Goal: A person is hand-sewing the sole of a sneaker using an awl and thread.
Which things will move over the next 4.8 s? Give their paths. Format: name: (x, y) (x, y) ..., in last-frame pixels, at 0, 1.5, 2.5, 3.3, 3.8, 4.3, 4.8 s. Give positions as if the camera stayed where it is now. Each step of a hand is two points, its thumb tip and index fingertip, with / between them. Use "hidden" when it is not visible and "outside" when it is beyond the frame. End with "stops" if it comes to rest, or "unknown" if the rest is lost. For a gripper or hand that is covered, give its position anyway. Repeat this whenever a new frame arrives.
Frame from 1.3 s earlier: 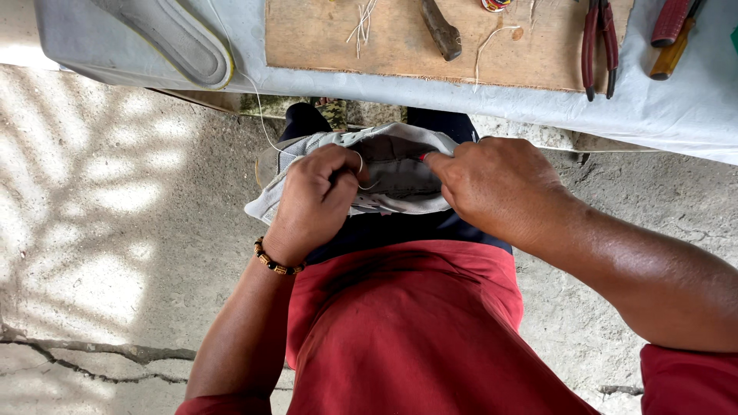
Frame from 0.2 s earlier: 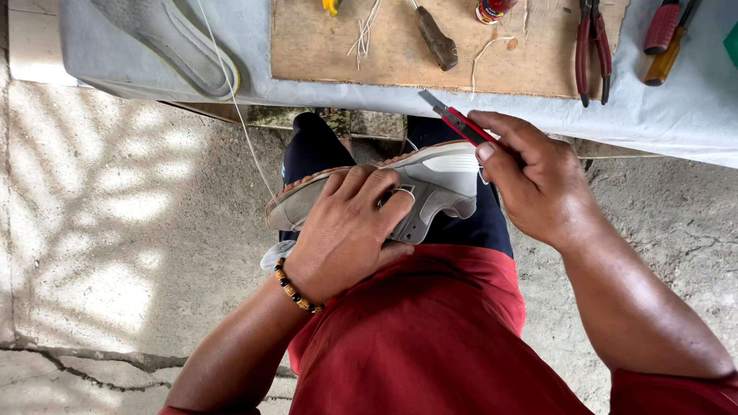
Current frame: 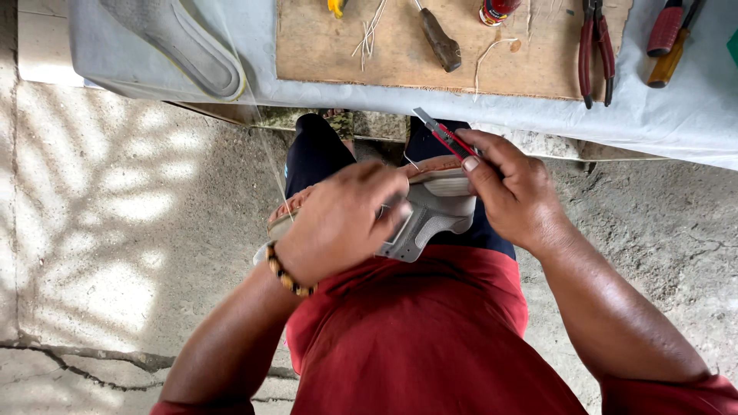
gray sneaker with orange sole: (392, 205) (364, 208) (375, 213) stops
red utility knife: (453, 142) (421, 165) (440, 238) (429, 246) (428, 244) (430, 248) (427, 241)
long white thread: (280, 190) (271, 211) (279, 219) stops
left hand: (408, 207)/(402, 194) (391, 208)/(378, 198) (380, 211)/(396, 213) (381, 210)/(396, 212) (381, 210)/(398, 214) (383, 208)/(399, 214) (382, 203)/(398, 211)
right hand: (470, 163)/(460, 134) (442, 184)/(429, 161) (451, 265)/(429, 219) (445, 272)/(420, 222) (442, 270)/(415, 221) (442, 273)/(416, 225) (436, 266)/(413, 221)

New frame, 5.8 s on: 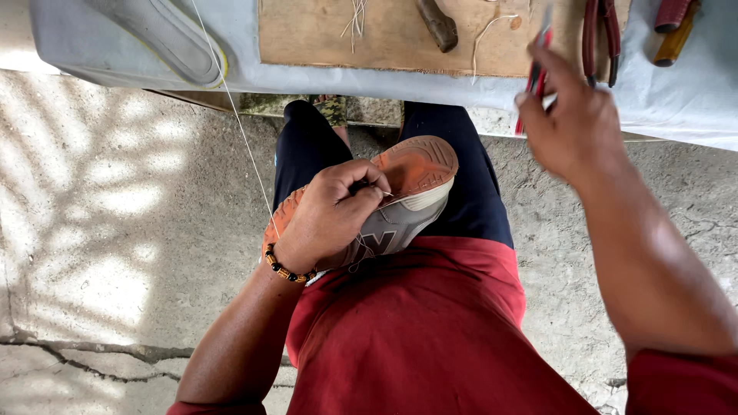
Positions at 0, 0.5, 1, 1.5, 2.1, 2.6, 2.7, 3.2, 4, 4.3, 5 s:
gray sneaker with orange sole: (369, 207) (367, 203) (370, 201) (382, 183) (408, 201) (403, 205) stops
red utility knife: (535, 78) (541, 13) stops
long white thread: (383, 193) (378, 180) (376, 178) (315, 164) (341, 187) (355, 180) (355, 180) (432, 166) (411, 195) (424, 165) (426, 150)
left hand: (374, 191)/(384, 198) (365, 176)/(374, 180) (368, 176)/(378, 175) (228, 130)/(236, 127) (334, 166)/(335, 146) (343, 173)/(351, 164) (343, 170)/(351, 163) (321, 156)/(329, 149) (400, 198)/(417, 195) (340, 186)/(348, 179) (327, 173)/(334, 168)
right hand: (524, 92)/(531, 43) (535, 12)/(552, 8) (422, 202)/(392, 136) (444, 192)/(430, 180) (462, 211)/(442, 243) (429, 199)/(426, 186) (426, 191)/(426, 188) (533, 143)/(528, 125) (419, 225)/(387, 161) (497, 149)/(489, 144) (489, 145)/(488, 143)

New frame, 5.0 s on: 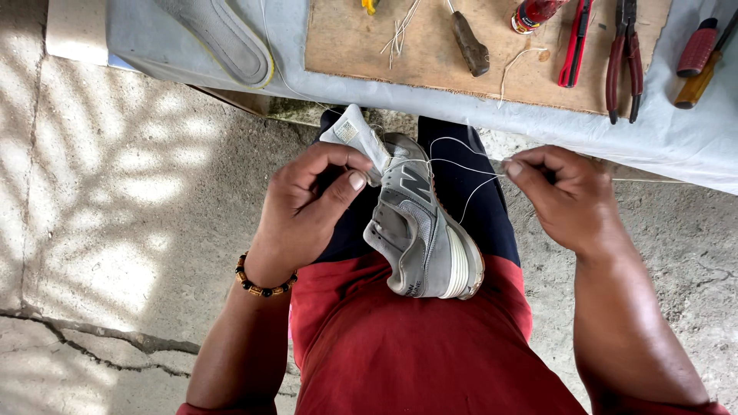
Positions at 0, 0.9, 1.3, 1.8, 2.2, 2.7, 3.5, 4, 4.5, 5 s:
long white thread: (452, 164) (420, 127) (420, 124) (423, 125) (410, 122) (316, 174) (436, 189) (448, 148) (447, 150) (442, 191)
left hand: (361, 174)/(368, 169) (323, 116)/(316, 100) (315, 98)/(302, 107) (318, 91)/(312, 101) (334, 112)/(325, 117) (325, 157)/(312, 164) (416, 200)/(438, 151) (294, 141)/(304, 119) (311, 137)/(324, 107) (438, 201)/(448, 149)
right hand: (510, 166)/(509, 164) (502, 175)/(500, 149) (487, 181)/(485, 154) (484, 185)/(481, 157) (475, 183)/(469, 154) (416, 205)/(403, 157) (451, 207)/(441, 200) (532, 160)/(530, 151) (510, 168)/(508, 157) (453, 202)/(449, 194)

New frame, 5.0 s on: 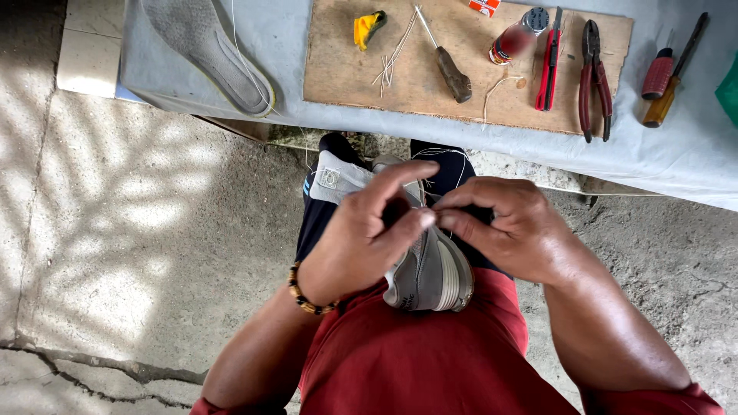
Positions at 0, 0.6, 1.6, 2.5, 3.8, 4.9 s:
gray sneaker with orange sole: (415, 236) (415, 236) (411, 232) (379, 234) stops
wooden-handled awl: (451, 70) (451, 70) (444, 68) (471, 259) (470, 270) (448, 248)
long white thread: (429, 207) (423, 211) (453, 180) stops
left hand: (427, 217)/(434, 169) (428, 229)/(433, 187) (434, 290)/(424, 284) (378, 282)/(386, 262) stops
right hand: (441, 218)/(437, 210) (435, 216)/(433, 211) (440, 91)/(446, 55) (471, 278)/(448, 247) (467, 281)/(443, 262) (437, 260)/(409, 260)

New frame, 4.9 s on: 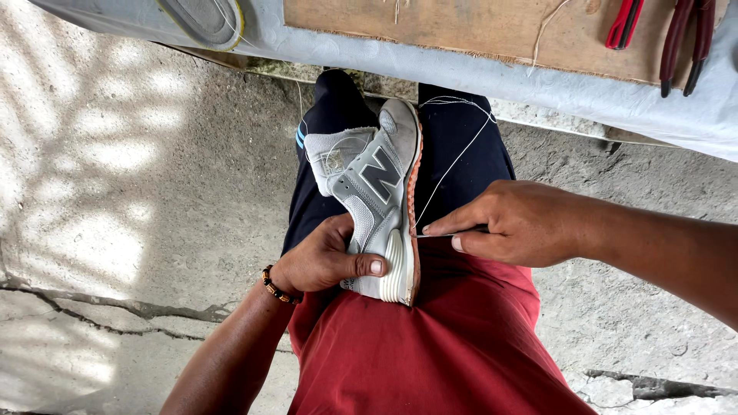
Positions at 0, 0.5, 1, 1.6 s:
gray sneaker with orange sole: (381, 202) (385, 201) (405, 210) (405, 210)
wooden-handled awl: (473, 231) (479, 224) (496, 223) (493, 224)
long white thread: (473, 138) (473, 138) (424, 215) (467, 142)
left hand: (384, 267)/(389, 244) (388, 255)/(358, 248) (417, 233)/(420, 203) (345, 214)/(356, 206)
right hand: (458, 245)/(422, 239) (463, 244)/(435, 222) (449, 238)/(442, 228) (468, 229)/(460, 201)

